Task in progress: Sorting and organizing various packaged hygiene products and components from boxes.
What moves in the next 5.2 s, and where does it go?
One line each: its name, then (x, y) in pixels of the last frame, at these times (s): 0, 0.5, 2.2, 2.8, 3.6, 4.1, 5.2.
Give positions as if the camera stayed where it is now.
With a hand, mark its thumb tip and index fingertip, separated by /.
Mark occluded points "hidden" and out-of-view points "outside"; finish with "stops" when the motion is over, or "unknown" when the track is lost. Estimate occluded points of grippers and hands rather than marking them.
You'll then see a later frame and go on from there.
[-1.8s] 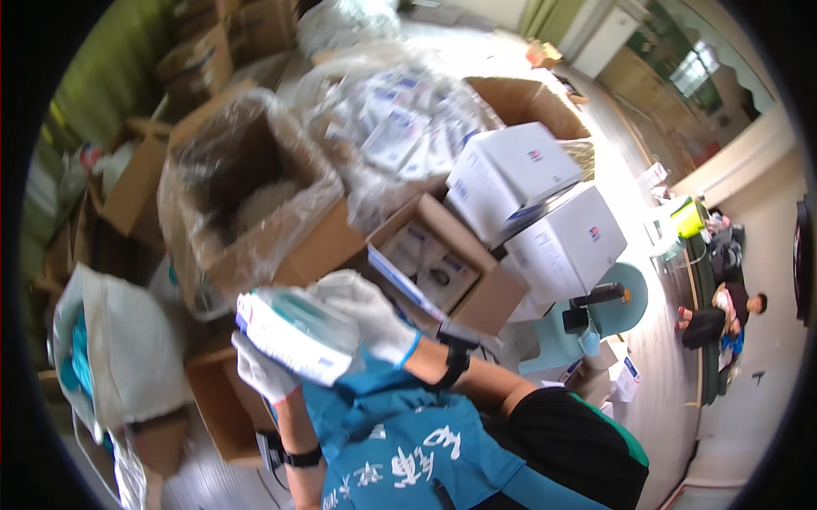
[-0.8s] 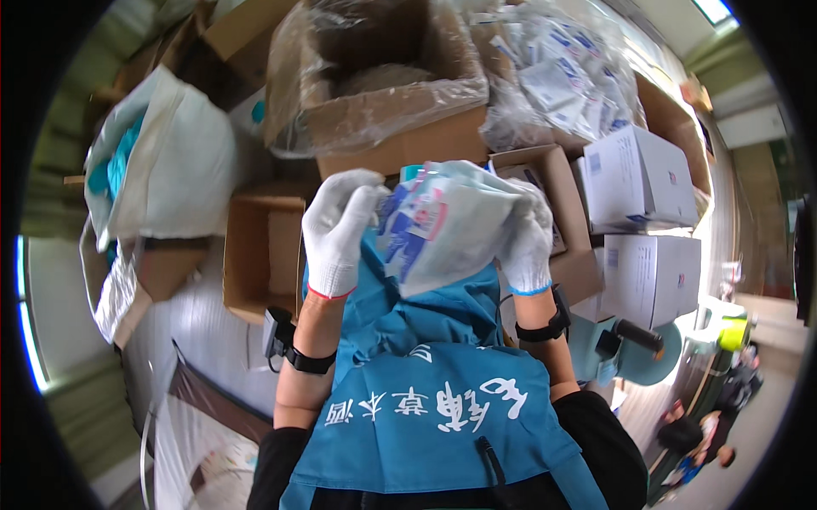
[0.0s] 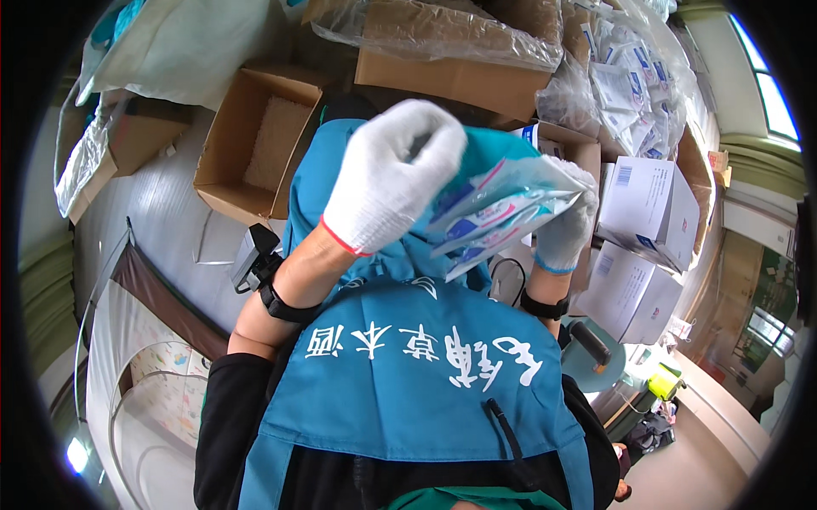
bunch of white and blue mask packets: (504, 212) (513, 209) (470, 181) (472, 197) (563, 117) (619, 95) hidden
stack of teal face masks: (483, 153) (287, 209) (343, 283) (370, 278) (413, 194) (410, 88) (408, 93)
bunch of white elastic mask straps: hidden hidden hidden hidden hidden (407, 138) (382, 163)
left hand: (452, 137)/(456, 143) (311, 82)/(348, 78) (389, 194)/(398, 183) (424, 200)/(422, 172) (465, 102)/(459, 83) (374, 72)/(380, 74) (362, 69)/(372, 74)
right hand: (590, 201)/(555, 173) (595, 204)/(573, 171) (558, 198)/(543, 164) (527, 180)/(510, 161) (625, 123)/(607, 112) (648, 108)/(649, 105) (591, 75)/(589, 63)

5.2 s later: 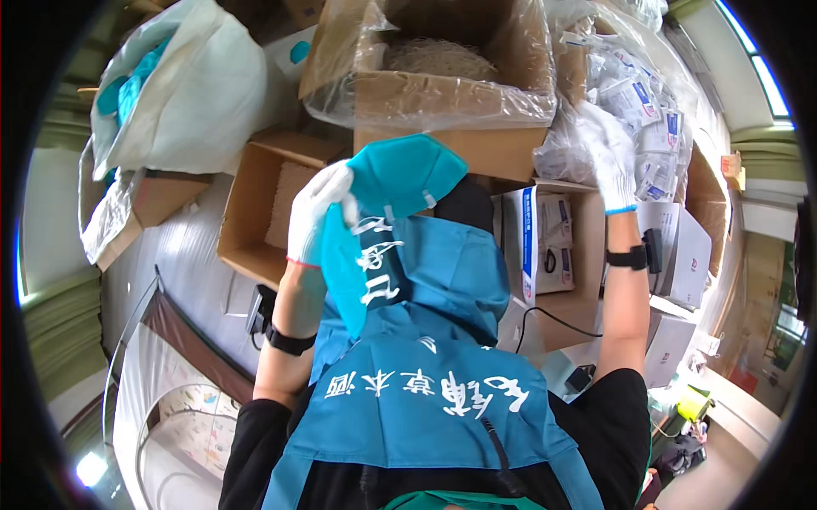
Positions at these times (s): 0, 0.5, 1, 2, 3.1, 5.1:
stack of teal face masks: (393, 185) (314, 247) (438, 176) (378, 178) (401, 199) (364, 168)
bunch of white elastic mask straps: (375, 258) (362, 286) (406, 234) (393, 246) (398, 254) (362, 232)
left hand: (345, 169)/(358, 166) (312, 195)/(327, 191) (340, 174)/(380, 190) (342, 166)/(368, 164) (359, 183)/(378, 181) (337, 148)/(349, 161)
right hand: (583, 125)/(581, 109) (368, 272)/(353, 255) (470, 181)/(446, 167) (412, 219)/(401, 234) (436, 201)/(438, 193) (342, 244)/(353, 256)

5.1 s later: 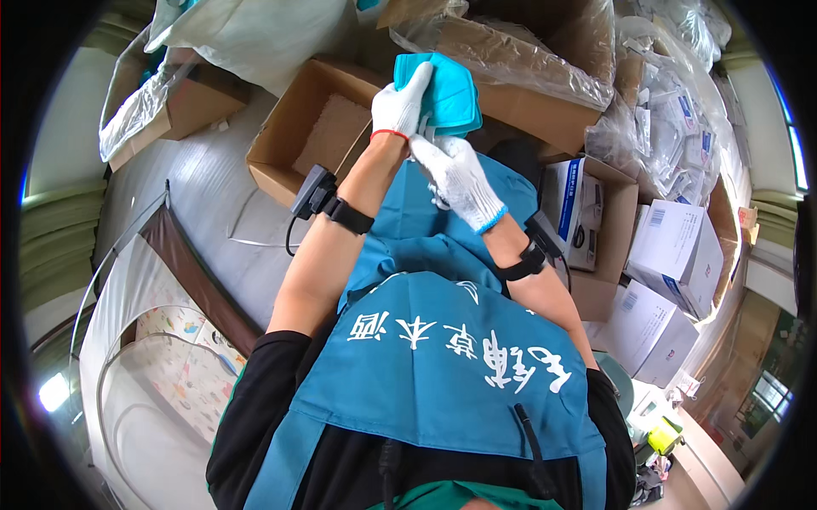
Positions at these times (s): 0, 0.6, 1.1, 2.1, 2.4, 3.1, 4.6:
stack of teal face masks: (443, 93) (413, 149) (380, 141) (463, 119) (422, 112) (378, 155) hidden
bunch of white elastic mask straps: (430, 147) (407, 185) (484, 263) (465, 177) (418, 193) (471, 244) (534, 158)
left hand: (426, 65)/(427, 86) (413, 127)/(398, 136) (390, 117)/(382, 128) (438, 110)/(441, 105) (389, 93)/(399, 97) (372, 121)/(370, 136) (379, 33)/(391, 35)
right hand: (415, 145)/(419, 163) (417, 195)/(418, 215) (485, 261)/(480, 258) (482, 134)/(481, 114) (408, 162)/(405, 179) (484, 224)/(467, 237) (571, 130)/(558, 132)

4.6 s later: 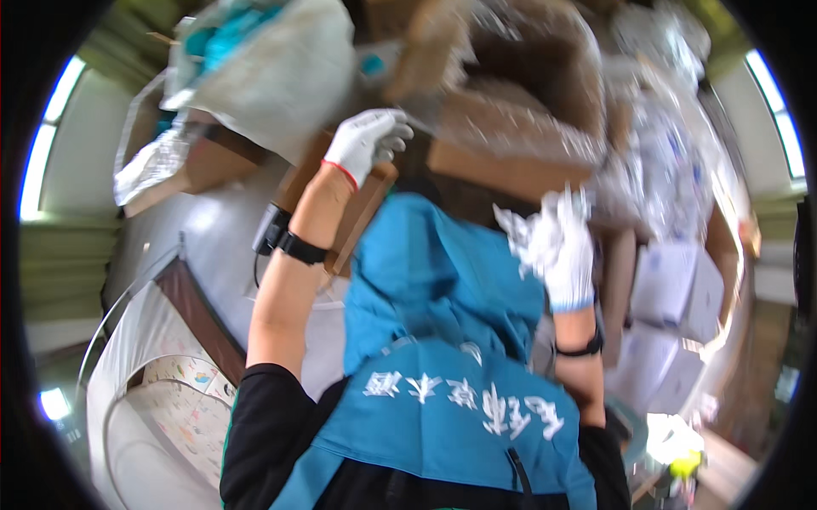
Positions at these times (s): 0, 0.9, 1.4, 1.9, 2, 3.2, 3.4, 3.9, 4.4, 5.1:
bunch of white elastic mask straps: (536, 232) (563, 246) (561, 247) (559, 246) (556, 243) (508, 235) (485, 274) (526, 380) (574, 321) (571, 231)
left hand: (394, 115)/(405, 115) (532, 244)/(543, 223) (521, 259)/(538, 258) (527, 232)/(519, 243) (535, 236)/(535, 247) (481, 261)/(467, 267) (472, 286)/(473, 280) (473, 390)/(452, 388) (329, 202)/(329, 215) (370, 184)/(379, 189)
right hand: (569, 202)/(557, 206) (600, 198)/(579, 202) (597, 200)/(581, 202) (576, 202)/(559, 209) (578, 197)/(563, 203) (507, 227)/(505, 194) (474, 261)/(472, 290) (514, 398)/(509, 398) (606, 273)/(586, 284) (603, 184)/(610, 212)

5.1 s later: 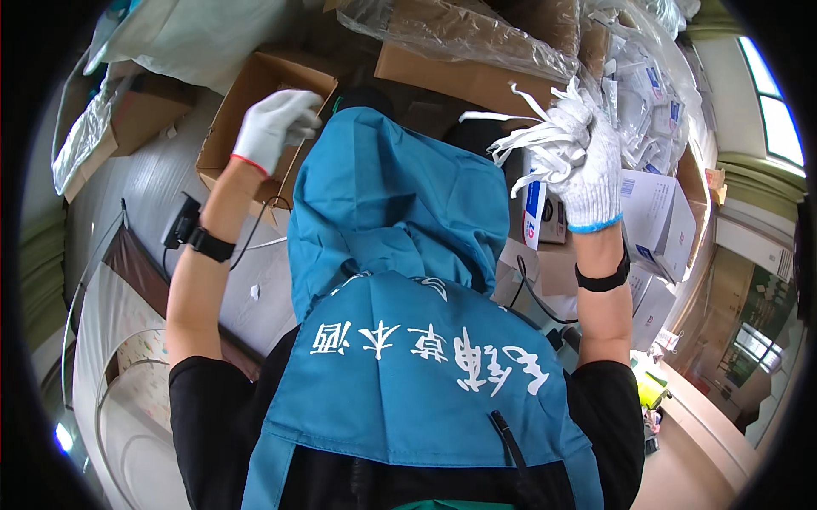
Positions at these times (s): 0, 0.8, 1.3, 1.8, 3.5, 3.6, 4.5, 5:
bunch of white elastic mask straps: (546, 140) (548, 152) (546, 155) (545, 161) (518, 318) (515, 292) (512, 268) (487, 269)
left hand: (303, 98)/(314, 103) (507, 191)/(517, 165) (508, 181)/(521, 155) (518, 185)/(507, 193) (460, 327)/(441, 338) (463, 307)/(445, 323) (470, 288)/(453, 306) (402, 309)/(368, 315)
right hand: (584, 92)/(593, 123) (581, 112)/(581, 135) (578, 114)/(578, 140) (586, 116)/(579, 138) (492, 339)/(503, 348) (487, 314)/(498, 331) (472, 300)/(456, 288) (445, 314)/(463, 336)

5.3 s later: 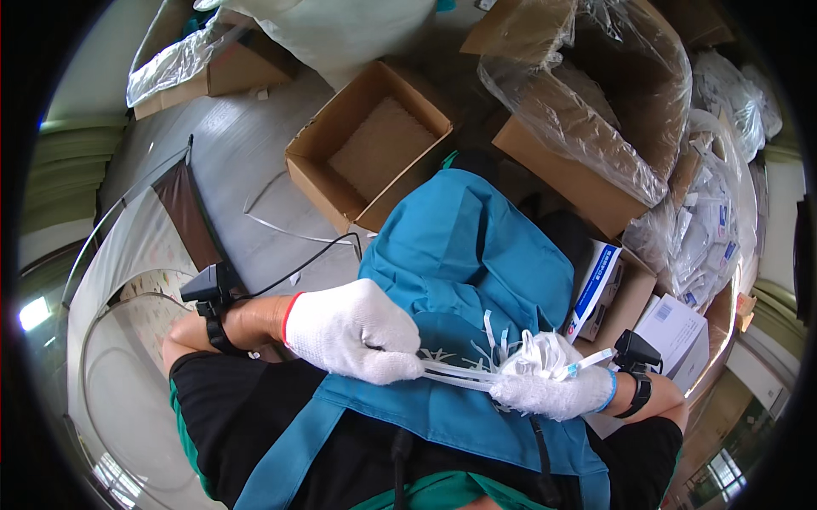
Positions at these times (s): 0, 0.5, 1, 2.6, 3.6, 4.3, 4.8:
bunch of white elastic mask straps: (534, 361) (569, 305) (537, 244) (635, 116) hidden hidden hidden
left hand: (408, 367)/(374, 357) (293, 142)/(290, 166) (351, 139)/(360, 147) (626, 90)/(626, 100) (500, 174)/(496, 177) stops
right hand: (500, 389)/(511, 405) (571, 307)/(557, 309) (577, 221)/(546, 219) (561, 300)/(545, 290) (586, 280)/(604, 292) (607, 289)/(602, 286) (611, 293)/(607, 295)

